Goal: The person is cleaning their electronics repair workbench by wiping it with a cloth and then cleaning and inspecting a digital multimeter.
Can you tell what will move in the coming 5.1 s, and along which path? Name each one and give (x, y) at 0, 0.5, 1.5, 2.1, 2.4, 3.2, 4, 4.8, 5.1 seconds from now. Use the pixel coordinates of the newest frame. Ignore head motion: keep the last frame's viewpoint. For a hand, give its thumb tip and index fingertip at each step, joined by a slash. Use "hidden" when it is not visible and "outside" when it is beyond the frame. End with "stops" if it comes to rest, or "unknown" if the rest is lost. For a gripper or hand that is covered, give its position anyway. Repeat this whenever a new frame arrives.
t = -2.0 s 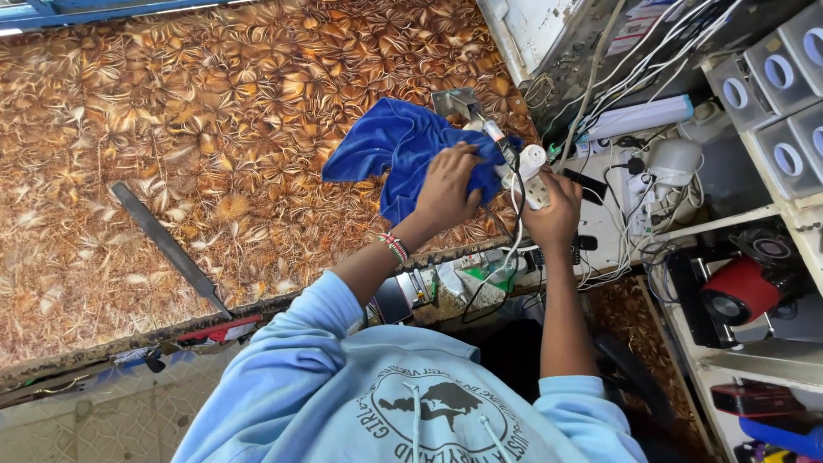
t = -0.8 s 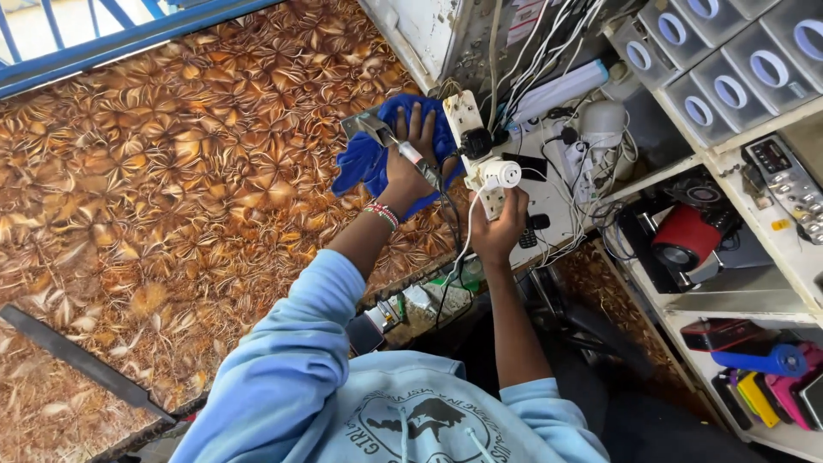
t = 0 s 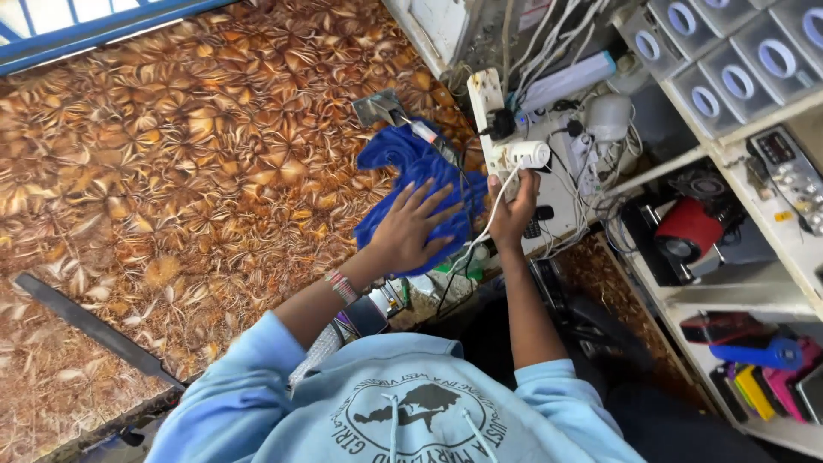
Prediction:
blue cloth: (422, 193) (320, 79) (379, 81) (353, 81) (334, 137) (352, 208) (289, 294) (293, 283) (278, 283)
white power strip: (496, 131) (484, 132) (485, 135) (484, 138) (484, 139) (479, 147) (474, 146) (464, 173) (464, 173)
left hand: (451, 238)/(459, 204) (361, 93)/(358, 68) (401, 58)/(397, 79) (369, 86)/(372, 91) (366, 155)/(346, 122) (420, 223)/(381, 170) (335, 290)/(311, 254) (343, 287)/(317, 254) (333, 287)/(288, 253)
right hand: (491, 174)/(510, 167) (479, 172)/(507, 160) (484, 177)/(510, 163) (483, 177)/(509, 164) (489, 180)/(514, 164) (488, 182)/(506, 169) (480, 179)/(503, 165) (509, 186)/(512, 176) (305, 316)/(303, 276)

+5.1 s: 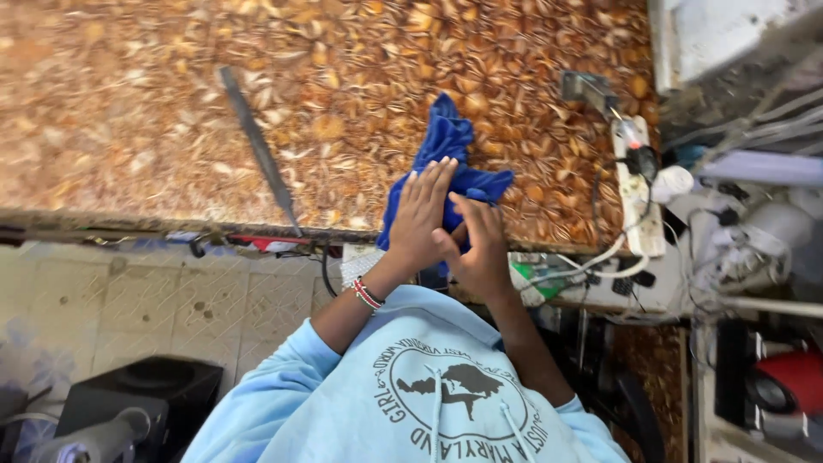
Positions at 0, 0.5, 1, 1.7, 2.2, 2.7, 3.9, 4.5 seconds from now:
flat metal file: (259, 149) (259, 149) (258, 152) (271, 155) (293, 162) (435, 160) (535, 160) (526, 156)
left hand: (465, 221)/(451, 167) (283, 210)/(242, 195) (299, 225)/(310, 257) (305, 228)/(324, 246) (327, 233)/(348, 245) (426, 278)/(434, 295) (336, 200)/(341, 196) (337, 200)/(342, 198)
right hand: (443, 229)/(456, 194) (410, 250)/(443, 199) (408, 205)/(451, 153) (411, 200)/(453, 152) (412, 200)/(453, 154) (426, 214)/(431, 186) (540, 181)/(536, 184) (525, 184)/(528, 184)

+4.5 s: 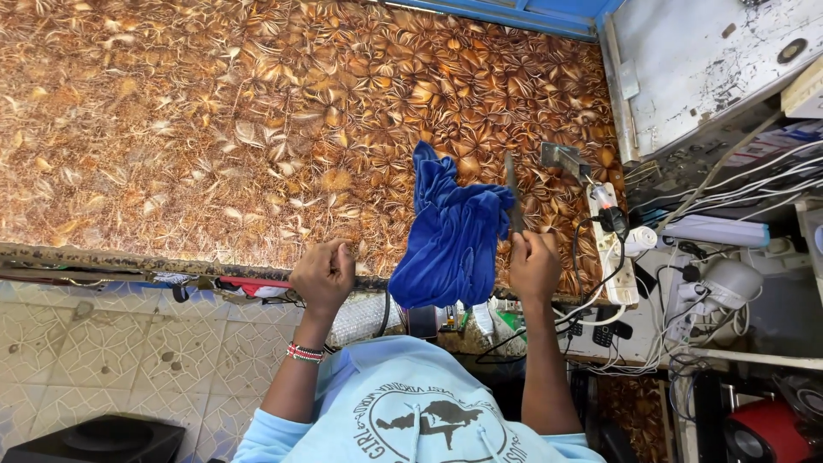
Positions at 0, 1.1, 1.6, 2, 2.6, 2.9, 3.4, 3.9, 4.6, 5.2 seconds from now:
blue cloth: (450, 234) (450, 234) (438, 219) (390, 157) (289, 245) (328, 248) (94, 251) outside (121, 257) (418, 242)
left hand: (343, 247)/(348, 245) (345, 247)/(349, 245) (196, 223)/(207, 222) (193, 228)/(205, 227) (163, 245)/(177, 240) (223, 352)/(232, 354) (246, 426)/(239, 416) (192, 445)/(205, 451) (198, 449)/(198, 447) (218, 390)/(223, 381)
right hand: (516, 236)/(518, 237) (493, 229)/(507, 210) (404, 220)/(438, 177) (352, 154)/(377, 109) (311, 298)/(285, 248) (338, 297)/(318, 244) (112, 290)/(39, 259) outside (157, 271)/(149, 255) (442, 235)/(453, 227)

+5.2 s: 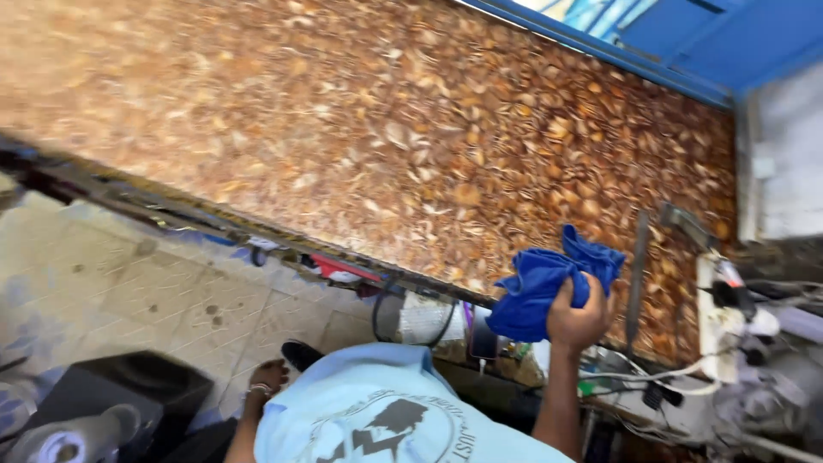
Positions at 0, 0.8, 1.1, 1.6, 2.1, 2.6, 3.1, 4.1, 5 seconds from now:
blue cloth: (553, 283) (514, 264) (341, 227) (72, 168) outside outside outside outside outside
left hand: (288, 365)/(291, 356) (262, 403)/(264, 390) (241, 371)/(248, 370) (141, 403)/(158, 399) (103, 413)/(123, 405) outside outside outside outside
right hand: (571, 280)/(583, 275) (487, 267)/(502, 243) (313, 271)/(310, 217) (101, 197)/(24, 188) outside outside outside outside outside

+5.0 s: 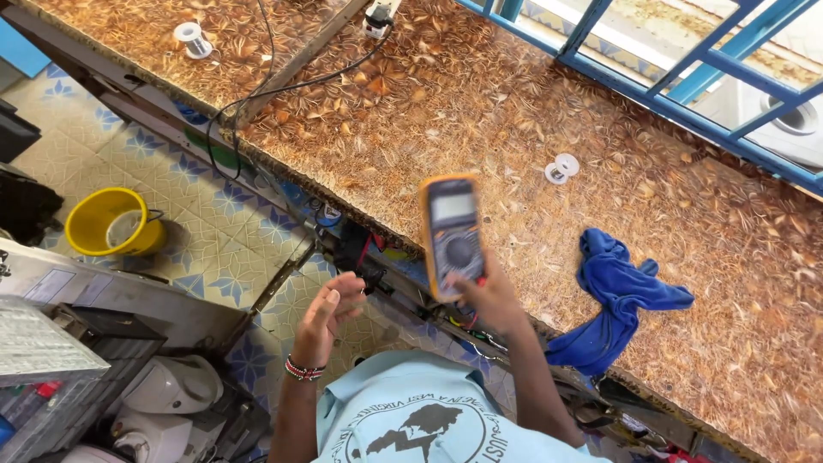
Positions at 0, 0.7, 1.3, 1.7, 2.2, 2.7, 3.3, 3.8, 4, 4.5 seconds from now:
blue cloth: (615, 298) (615, 298) (615, 298) (612, 295) (533, 290) (429, 305) (373, 263) (366, 274) (370, 270) (397, 290)
orange and black digital multimeter: (454, 238) (348, 308) (312, 312) (321, 302) (366, 299) (341, 313) (375, 304) (372, 316) (376, 315) (352, 318)
left hand: (333, 293)/(351, 275) (309, 300)/(325, 301) (268, 297)/(291, 279) (278, 292)/(318, 268) (322, 284)/(382, 273) (298, 310)/(339, 279) (352, 304)/(373, 286) (341, 296)/(376, 274) (345, 299)/(382, 283) (302, 307)/(354, 276)
right hand: (439, 279)/(456, 249) (431, 333)/(424, 323) (416, 302)/(408, 317) (569, 274)/(630, 256) (542, 300)/(563, 260) (444, 280)/(452, 278) (389, 256)/(389, 228) (382, 288)/(374, 270) (393, 276)/(378, 266) (414, 273)/(407, 263)

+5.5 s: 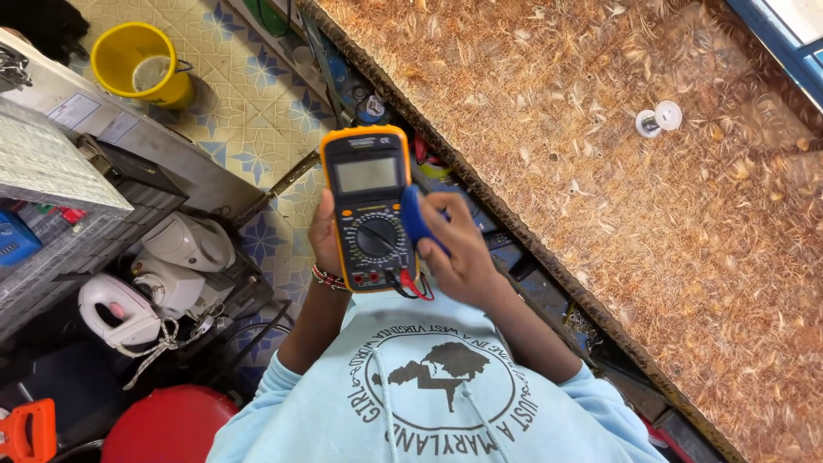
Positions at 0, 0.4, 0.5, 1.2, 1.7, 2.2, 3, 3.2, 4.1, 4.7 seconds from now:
blue cloth: (419, 221) (426, 198) (421, 192) (413, 211) (422, 217) (423, 219) (411, 217) (417, 220) (416, 221) (423, 225)
orange and black digital multimeter: (370, 210) (373, 211) (371, 206) (379, 196) stops
left hand: (331, 197)/(375, 170) (334, 200)/(374, 165) (331, 199)/(371, 163) (351, 184)/(394, 159) (371, 196)/(383, 192) (368, 191)/(381, 190) (362, 186)/(375, 168) (362, 186)/(370, 170) (380, 193)/(372, 170) (370, 187)/(371, 169)
right hand: (422, 244)/(412, 197) (423, 217)/(417, 166) (419, 214)/(412, 164) (431, 230)/(392, 211) (435, 232)/(406, 217) (439, 238)/(406, 217) (426, 231)/(392, 214) (435, 230)/(396, 216) (430, 235)/(401, 211) (438, 234)/(407, 225)

